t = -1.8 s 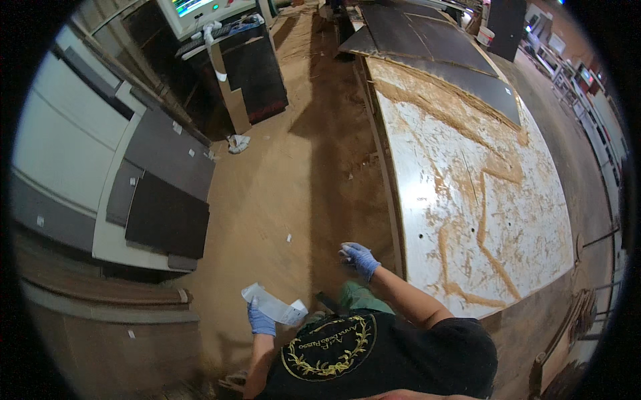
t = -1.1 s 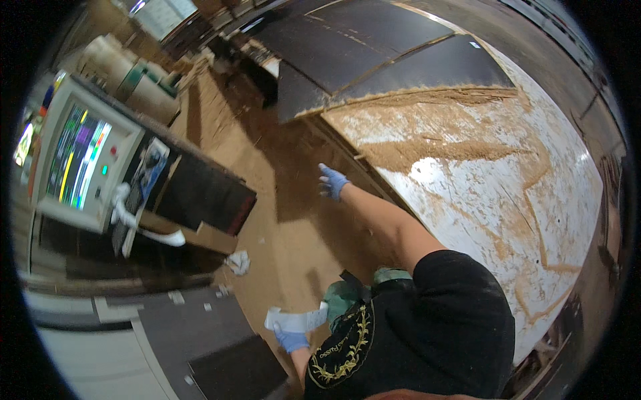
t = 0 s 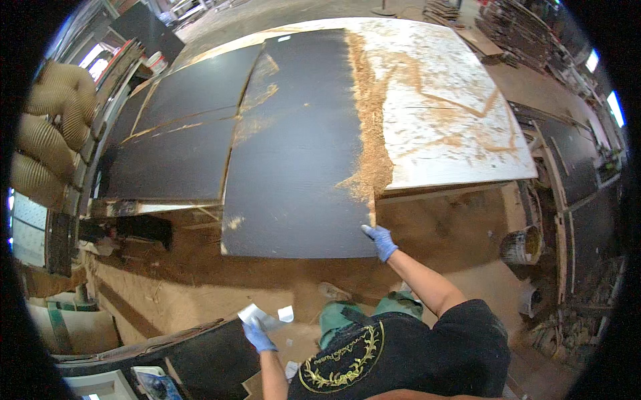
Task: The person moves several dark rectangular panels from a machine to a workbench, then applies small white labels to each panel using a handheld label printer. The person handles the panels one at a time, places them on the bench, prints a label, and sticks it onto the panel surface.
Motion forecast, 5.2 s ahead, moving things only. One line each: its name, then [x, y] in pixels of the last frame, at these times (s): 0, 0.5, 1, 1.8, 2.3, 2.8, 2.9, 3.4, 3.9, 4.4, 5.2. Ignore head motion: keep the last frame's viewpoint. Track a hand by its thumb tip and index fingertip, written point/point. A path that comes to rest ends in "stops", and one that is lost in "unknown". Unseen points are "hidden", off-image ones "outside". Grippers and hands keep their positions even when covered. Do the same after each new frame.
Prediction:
white label backing strip: [264, 319] [356, 238] [419, 197] [504, 163] [493, 138] [514, 127] [515, 129] [525, 118] [476, 182] [345, 228] [193, 214]
large dusty dark panel: [295, 145] [398, 175] [454, 154] [489, 163] [506, 166] [532, 174] [534, 175] [549, 146] [549, 146] [549, 146] hidden
left hand: [255, 316]/[253, 312] [365, 252]/[361, 246] [425, 210]/[418, 205] [505, 182]/[502, 175] [494, 150]/[491, 147] [513, 132]/[512, 132] [514, 131]/[513, 131] [527, 131]/[527, 133] [478, 176]/[474, 177] [314, 219]/[311, 215] [170, 218]/[166, 217]
right hand: [364, 226]/[363, 225] [490, 227]/[487, 229] [522, 214]/[520, 220] [529, 204]/[524, 209] [549, 213]/[546, 219] [555, 211]/[552, 222] [555, 211]/[551, 221] [544, 171]/[544, 175] [491, 179]/[487, 176] [349, 214]/[341, 221] [220, 193]/[220, 199]

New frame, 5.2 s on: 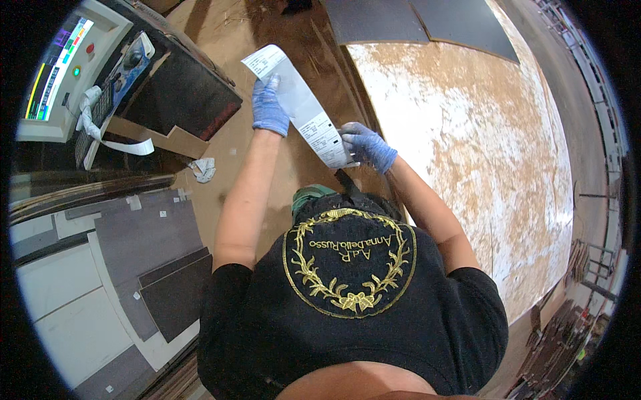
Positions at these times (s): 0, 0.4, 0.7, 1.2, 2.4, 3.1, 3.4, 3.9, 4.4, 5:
white label backing strip: [301, 105] [286, 61] [291, 37] [316, 46] [316, 6] [315, 5] [314, 23] [330, 48] [290, 13] [383, 10]
long wide dark panel: [376, 20] [376, 20] [376, 20] [376, 20] [376, 20] outside [373, 30] [403, 103] stops
long narrow dark panel: hidden hidden hidden outside outside outside outside outside outside [438, 78]
small white label: hidden hidden hidden hidden hidden [380, 30] [413, 148] [453, 293] stops
left hand: [277, 76]/[276, 67] [249, 31]/[249, 26] [287, 26]/[292, 26] [319, 45]/[323, 43] [323, 7]/[323, 8] [326, 7]/[326, 8] [321, 24]/[327, 26] [332, 38]/[332, 39] [295, 10]/[295, 11] [401, 0]/[405, 4]
right hand: [346, 131]/[338, 129] [339, 88]/[330, 94] [319, 65]/[322, 59] [326, 58]/[325, 52] [362, 25]/[377, 21] [379, 55]/[382, 62] [405, 164]/[406, 165] [442, 82]/[460, 85] [422, 32]/[443, 35] [466, 208]/[490, 212]

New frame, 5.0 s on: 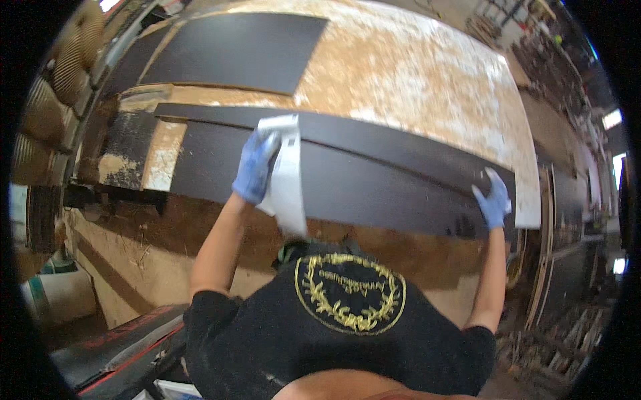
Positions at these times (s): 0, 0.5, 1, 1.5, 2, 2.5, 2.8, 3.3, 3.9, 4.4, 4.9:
white label backing strip: [284, 170] [376, 165] [389, 170] [390, 177] [401, 183] [379, 167] [363, 153] [367, 160] [370, 159] [373, 163] [350, 167]
long narrow dark panel: [346, 134] [390, 140] stops
left hand: [280, 141]/[282, 136] [368, 177]/[363, 149] [363, 199]/[366, 174] [366, 195]/[376, 180] [381, 200]/[389, 174] [380, 131]/[383, 119] [356, 88]/[364, 92] [370, 163]/[372, 159] [372, 157]/[374, 160] [370, 153]/[371, 155] [347, 167]/[349, 171]
right hand: [474, 188]/[486, 171] [392, 179]/[407, 150] [411, 168]/[436, 143] [407, 177]/[438, 161] [407, 185]/[434, 170] [386, 193]/[387, 181] [363, 212]/[366, 201] [377, 188]/[388, 177] [381, 178]/[385, 164] [388, 173]/[389, 164] [367, 183]/[363, 172]

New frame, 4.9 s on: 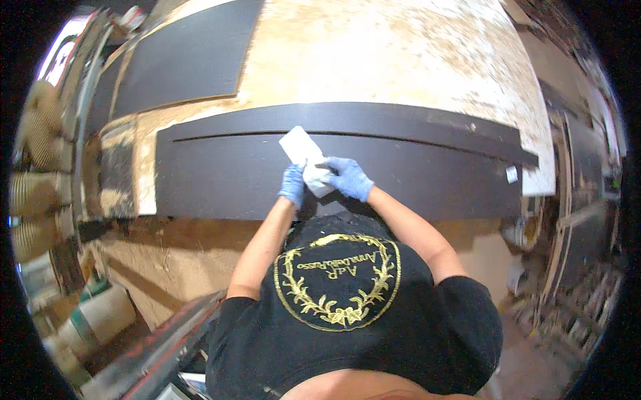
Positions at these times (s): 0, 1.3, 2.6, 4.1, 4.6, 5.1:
white label backing strip: [307, 160] [198, 213] [315, 167] [563, 145] [561, 130] [547, 82]
long wide dark panel: [335, 175] [308, 164] [464, 146] [573, 132] [584, 145] [584, 145]
long narrow dark panel: [340, 118] [313, 116] [488, 136] [578, 141] [586, 161] [586, 161]
thin dark offcut strip: hidden hidden hidden hidden [597, 148] [592, 104]
small white label: [512, 174] [515, 182] [588, 172] hidden hidden hidden
small white label: hidden hidden [520, 139] [600, 141] hidden hidden
left hand: [306, 159]/[313, 160] [190, 210]/[195, 208] [325, 164]/[313, 162] [565, 149]/[562, 150] [561, 123]/[555, 125] [546, 81]/[546, 85]
right hand: [324, 177]/[320, 165] [359, 140]/[358, 118] [481, 205]/[477, 201] [580, 146]/[584, 153] [580, 148]/[583, 150] [584, 106]/[586, 108]

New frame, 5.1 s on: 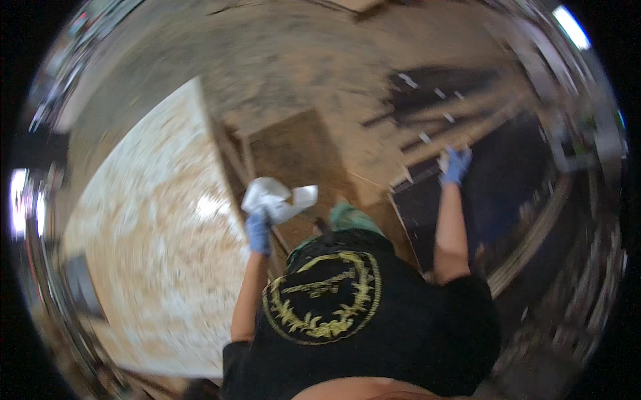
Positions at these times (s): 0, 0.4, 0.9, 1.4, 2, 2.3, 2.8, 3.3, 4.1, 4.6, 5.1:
white label backing strip: [275, 200] [260, 168] [250, 133] [218, 81] [183, 36] [155, 49] [106, 87] [74, 130] [55, 227] [55, 243] [56, 245]
thin dark offcut strip: [481, 130] [452, 112] [436, 97] hidden hidden hidden hidden hidden hidden hidden hidden
small white label: hidden hidden hidden hidden hidden hidden [93, 84] [61, 132] [43, 222] [50, 270] [51, 266]
left hand: [265, 206]/[269, 213] [251, 170]/[249, 167] [240, 130]/[241, 130] [213, 79]/[212, 79] [188, 33]/[182, 38] [160, 46]/[154, 52] [108, 81]/[105, 90] [74, 128]/[74, 135] [54, 227]/[55, 234] [53, 243]/[58, 248] [55, 246]/[59, 251]
right hand: [451, 149]/[463, 145] [437, 119]/[435, 119] [414, 78]/[419, 77] [226, 59]/[221, 57] [190, 31]/[185, 32] [157, 43]/[153, 46] [106, 82]/[105, 85] [69, 130]/[70, 130] [45, 217]/[45, 219] [51, 268]/[52, 270] [53, 265]/[53, 267]

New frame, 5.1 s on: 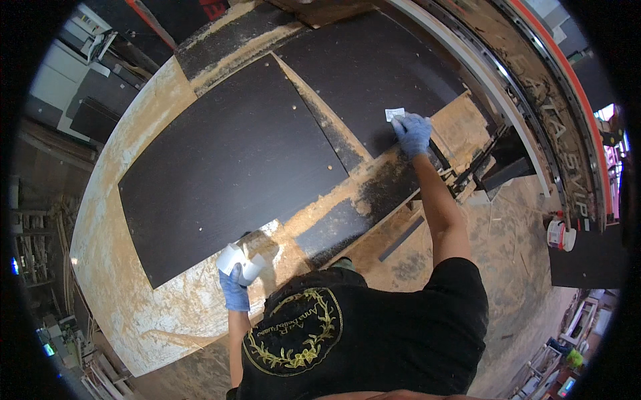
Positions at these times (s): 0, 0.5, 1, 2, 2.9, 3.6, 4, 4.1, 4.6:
white label backing strip: [240, 264] [241, 239] [235, 254] [228, 252] [223, 301] [211, 350] [218, 366] [224, 365] [222, 357]
medium rectangular dark panel: [230, 165] [230, 165] [230, 165] [230, 165] [231, 215] [191, 289] [175, 305] [175, 305] [173, 310]
small squarish dark panel: [373, 80] [373, 80] [373, 80] [373, 80] [370, 78] [256, 262] [219, 333] [207, 334] [212, 336]
small white label: [395, 115] [384, 126] [384, 126] [384, 126] [399, 115] [285, 299] [264, 343] [259, 337] [249, 338]
small white label: hidden hidden [228, 246] [233, 201] [271, 268] [244, 302] hidden hidden hidden
left hand: [238, 264]/[228, 250] [239, 241]/[231, 229] [246, 260]/[234, 247] [223, 254]/[229, 246] [215, 301]/[220, 292] [205, 354]/[207, 348] [212, 374]/[212, 363] [218, 370]/[218, 359] [212, 361]/[215, 354]
right hand: [403, 118]/[409, 109] [294, 199]/[287, 188] [242, 252]/[237, 242] [240, 201]/[244, 202] [392, 132]/[390, 132] [277, 304]/[279, 295] [293, 341]/[295, 328] [300, 327]/[312, 309] [293, 327]/[298, 316]

